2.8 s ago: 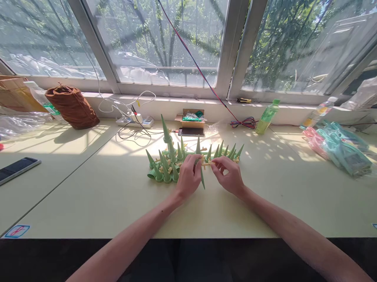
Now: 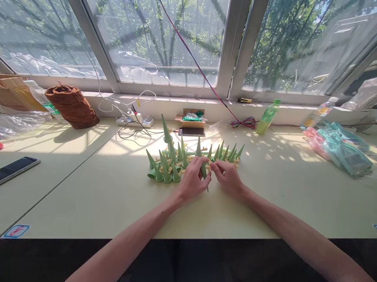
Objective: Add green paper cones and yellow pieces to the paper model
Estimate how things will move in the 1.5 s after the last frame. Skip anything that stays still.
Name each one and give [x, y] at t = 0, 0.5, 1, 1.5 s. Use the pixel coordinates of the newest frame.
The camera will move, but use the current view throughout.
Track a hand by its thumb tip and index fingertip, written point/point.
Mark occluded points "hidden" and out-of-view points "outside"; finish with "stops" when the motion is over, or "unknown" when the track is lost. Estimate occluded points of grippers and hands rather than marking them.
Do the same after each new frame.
right hand: [212, 164]/[216, 174] [212, 165]/[214, 172] [211, 166]/[212, 170] [210, 167]/[209, 167]

